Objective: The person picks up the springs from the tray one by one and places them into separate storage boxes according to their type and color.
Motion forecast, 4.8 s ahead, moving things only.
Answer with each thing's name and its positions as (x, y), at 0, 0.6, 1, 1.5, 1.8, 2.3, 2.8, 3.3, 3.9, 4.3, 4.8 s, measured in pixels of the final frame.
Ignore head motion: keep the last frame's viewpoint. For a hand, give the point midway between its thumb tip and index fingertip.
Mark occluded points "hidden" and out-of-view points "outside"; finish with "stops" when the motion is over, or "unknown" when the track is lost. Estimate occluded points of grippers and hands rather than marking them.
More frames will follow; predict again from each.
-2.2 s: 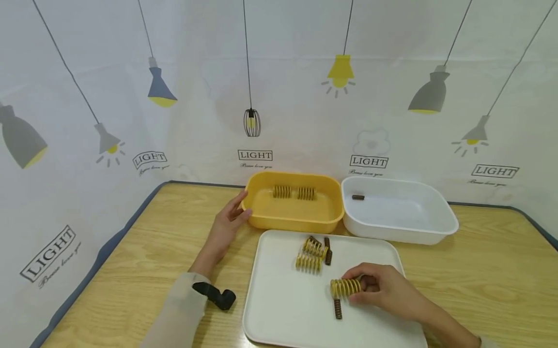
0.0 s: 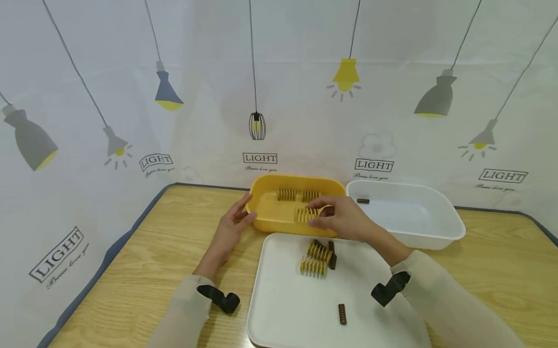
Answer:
large yellow spring: (307, 216) (299, 207) (295, 208) (292, 210) (291, 210) (291, 211) (292, 203) stops
right hand: (306, 215) (298, 206) (294, 206) (292, 208) (291, 208) (291, 207) (296, 196) (310, 195) (328, 233) (340, 262) (346, 292)

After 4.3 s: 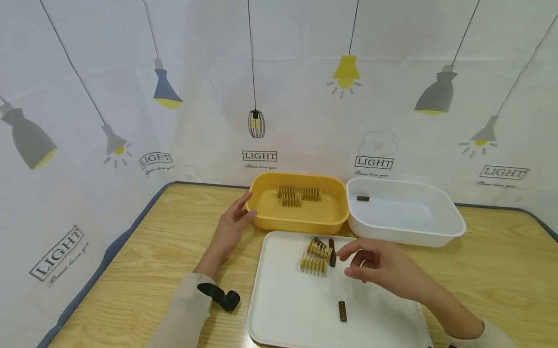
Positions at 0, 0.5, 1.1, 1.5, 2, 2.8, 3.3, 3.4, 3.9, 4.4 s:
small brown spring: (343, 311) (343, 311) (343, 311) (342, 311) (343, 310) (342, 305) (356, 280) (361, 271) (387, 232) (389, 217)
right hand: (340, 260) (346, 290) (339, 299) (338, 305) (337, 304) (338, 301) (351, 276) (357, 269) (382, 231) (383, 217)

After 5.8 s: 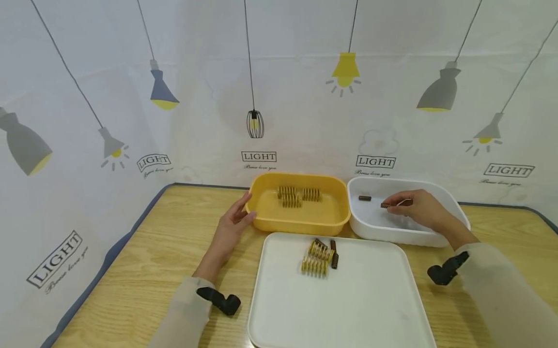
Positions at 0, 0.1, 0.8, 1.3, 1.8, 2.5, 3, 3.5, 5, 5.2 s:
small brown spring: (335, 261) (335, 261) (335, 261) (335, 261) (335, 261) (335, 261) (335, 261) (334, 261) (338, 270) (340, 271)
right hand: (380, 205) (380, 206) (377, 212) (378, 206) (382, 195) (373, 213) (337, 255) (335, 259) (337, 266) (338, 268)

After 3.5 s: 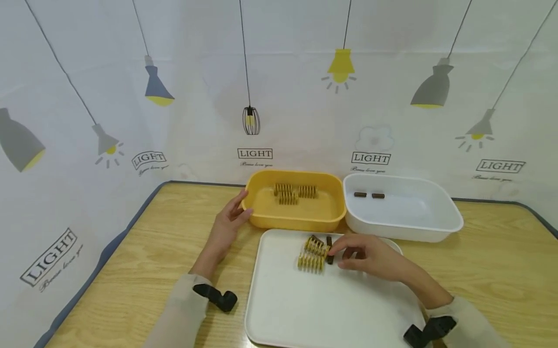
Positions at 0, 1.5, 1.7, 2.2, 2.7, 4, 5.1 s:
small brown spring: (330, 257) (334, 266) (335, 267) (337, 269) (337, 269) (383, 230) (402, 204)
right hand: (332, 255) (333, 261) (335, 263) (333, 268) (333, 267) (375, 229) (393, 205)

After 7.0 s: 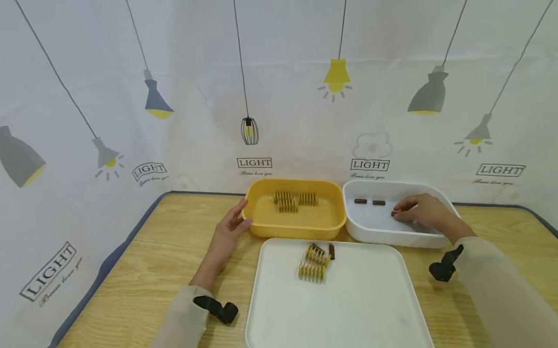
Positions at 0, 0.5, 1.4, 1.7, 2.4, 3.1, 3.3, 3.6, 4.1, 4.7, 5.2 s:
large yellow spring: (317, 256) (317, 256) (317, 256) (317, 256) (318, 258) (318, 264) (318, 264) (318, 265) (318, 259) (317, 232) (313, 212)
right hand: (389, 212) (393, 196) (341, 238) (323, 247) (318, 254) (318, 262) (318, 262) (318, 262) (317, 257) (317, 233) (313, 213)

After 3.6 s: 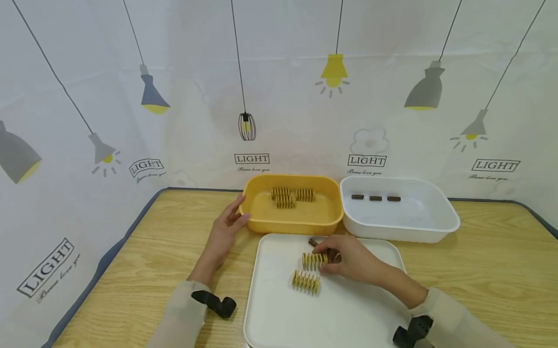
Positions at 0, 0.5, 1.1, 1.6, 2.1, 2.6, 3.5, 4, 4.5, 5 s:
large yellow spring: (316, 260) (316, 254) (314, 227) (311, 208) (306, 205) (306, 207) (304, 207) (303, 202) stops
right hand: (315, 258) (315, 252) (315, 229) (311, 209) (306, 204) (306, 205) (306, 198) (303, 198) (308, 212) (309, 240)

